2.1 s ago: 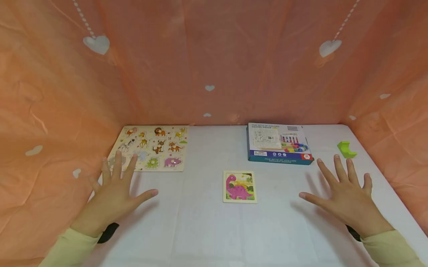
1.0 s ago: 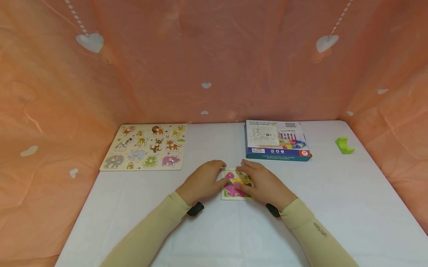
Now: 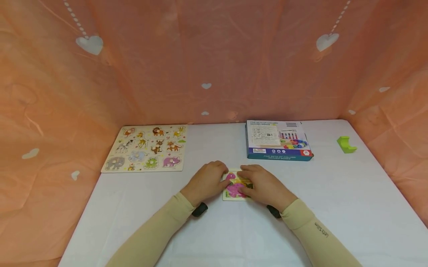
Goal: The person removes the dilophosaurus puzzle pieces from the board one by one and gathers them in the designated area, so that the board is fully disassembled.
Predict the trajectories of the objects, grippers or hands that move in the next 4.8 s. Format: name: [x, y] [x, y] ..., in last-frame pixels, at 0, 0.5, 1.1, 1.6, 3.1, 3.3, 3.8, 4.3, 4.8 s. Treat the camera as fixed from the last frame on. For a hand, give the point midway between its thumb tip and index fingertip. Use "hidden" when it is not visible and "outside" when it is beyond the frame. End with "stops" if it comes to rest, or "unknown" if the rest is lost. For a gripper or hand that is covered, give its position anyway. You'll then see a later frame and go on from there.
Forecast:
pink dinosaur head puzzle piece: [231, 176] [231, 176] [231, 176] [231, 176] [215, 169] [199, 169] [192, 170] stops
left hand: [226, 177] [226, 178] [227, 177] [228, 177] [212, 165] [195, 164] [189, 165] [188, 164] [212, 169]

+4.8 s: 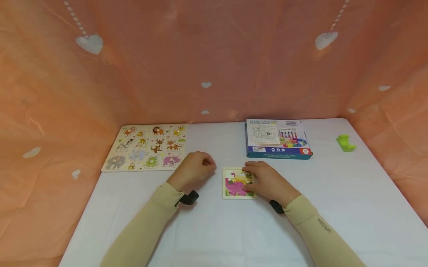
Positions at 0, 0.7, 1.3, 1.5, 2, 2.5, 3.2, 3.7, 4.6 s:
pale yellow sky puzzle piece: [237, 174] [237, 174] [237, 174] [237, 174] [239, 173] [240, 173] [208, 167] stops
left hand: [212, 168] [233, 176] [232, 177] [232, 177] [231, 176] [231, 175] [200, 168] [198, 170] [203, 166]

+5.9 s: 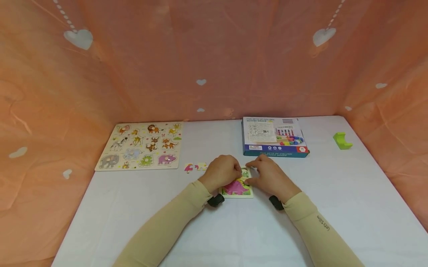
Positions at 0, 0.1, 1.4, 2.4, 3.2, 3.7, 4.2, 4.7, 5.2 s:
green foliage corner puzzle piece: [245, 174] [245, 174] [215, 164] [215, 166] hidden hidden hidden hidden hidden
left hand: [238, 174] [238, 174] [208, 167] [216, 167] [226, 181] [226, 181] [227, 178] [226, 177] [223, 176]
right hand: [243, 175] [243, 175] [244, 176] [244, 175] [238, 183] [238, 182] unknown

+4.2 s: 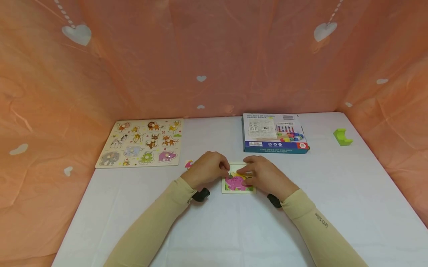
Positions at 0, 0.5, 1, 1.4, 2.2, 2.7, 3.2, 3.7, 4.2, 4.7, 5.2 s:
pink and green dinosaur neck puzzle piece: [229, 177] [229, 177] [227, 177] [200, 175] [188, 177] stops
left hand: [227, 175] [227, 174] [223, 173] [196, 170] [183, 175] [186, 171] [226, 174] [234, 177] stops

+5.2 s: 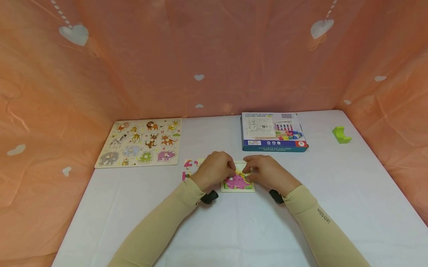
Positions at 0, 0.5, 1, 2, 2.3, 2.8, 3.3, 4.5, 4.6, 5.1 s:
yellow and pink dinosaur back puzzle piece: [238, 175] [238, 175] [238, 174] [198, 177] stops
left hand: [233, 173] [235, 170] [234, 172] [196, 175] [196, 174] [194, 166] [230, 173] [242, 177] [242, 177] [241, 173]

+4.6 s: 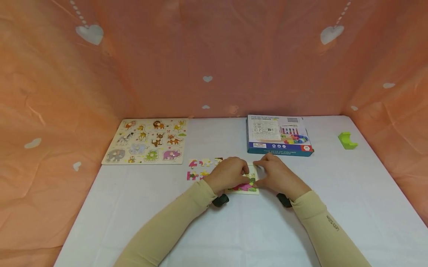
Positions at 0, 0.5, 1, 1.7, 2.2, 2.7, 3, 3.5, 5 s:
yellow and dark green edge puzzle piece: [251, 178] [251, 178] [251, 178] [236, 170] [216, 175] [217, 175] [217, 175] [217, 175] hidden
left hand: [246, 179] [246, 175] [248, 174] [233, 165] [213, 170] [214, 172] [214, 172] [212, 171] [232, 184]

